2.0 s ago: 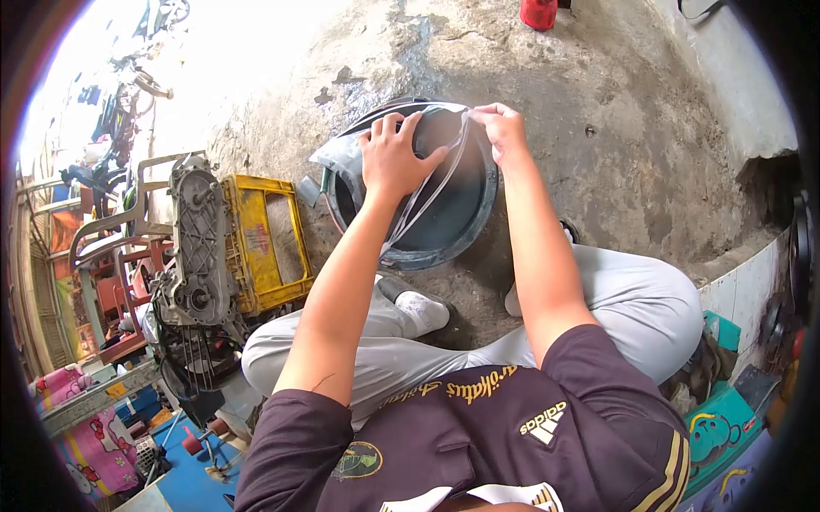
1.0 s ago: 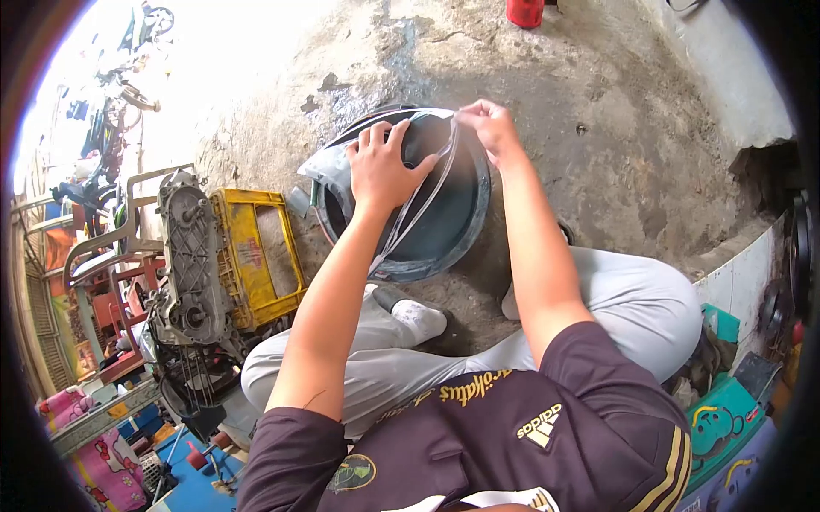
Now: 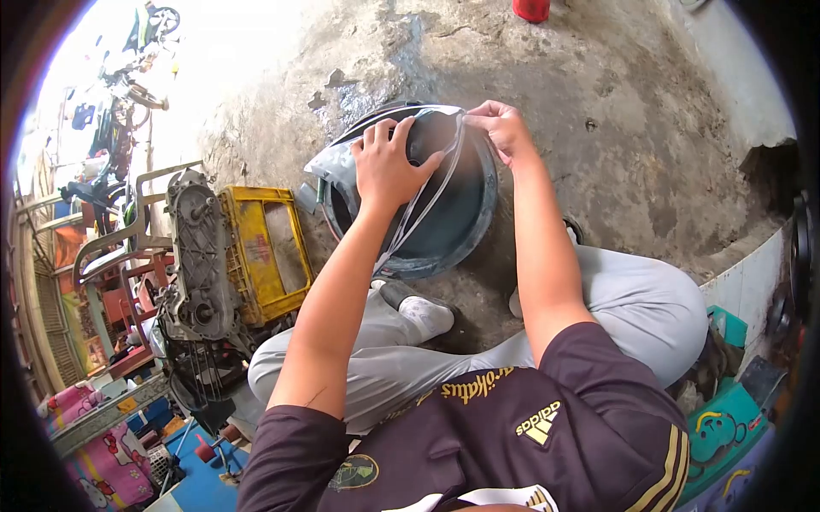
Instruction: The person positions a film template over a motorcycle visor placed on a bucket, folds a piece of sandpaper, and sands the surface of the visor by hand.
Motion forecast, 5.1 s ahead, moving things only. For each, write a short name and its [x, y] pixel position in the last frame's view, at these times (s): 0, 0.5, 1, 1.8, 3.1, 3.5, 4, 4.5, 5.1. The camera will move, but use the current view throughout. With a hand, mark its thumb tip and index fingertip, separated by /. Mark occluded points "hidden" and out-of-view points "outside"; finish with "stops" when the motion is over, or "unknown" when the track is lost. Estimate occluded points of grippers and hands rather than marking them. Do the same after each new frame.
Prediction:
right hand: [463, 118]/[467, 115] [463, 113]/[466, 111] [460, 111]/[464, 110] [459, 118]/[462, 115] [462, 115]/[466, 112] [463, 108]/[468, 108] [477, 106]/[483, 106] [466, 117]/[469, 120] [467, 115]/[472, 119]

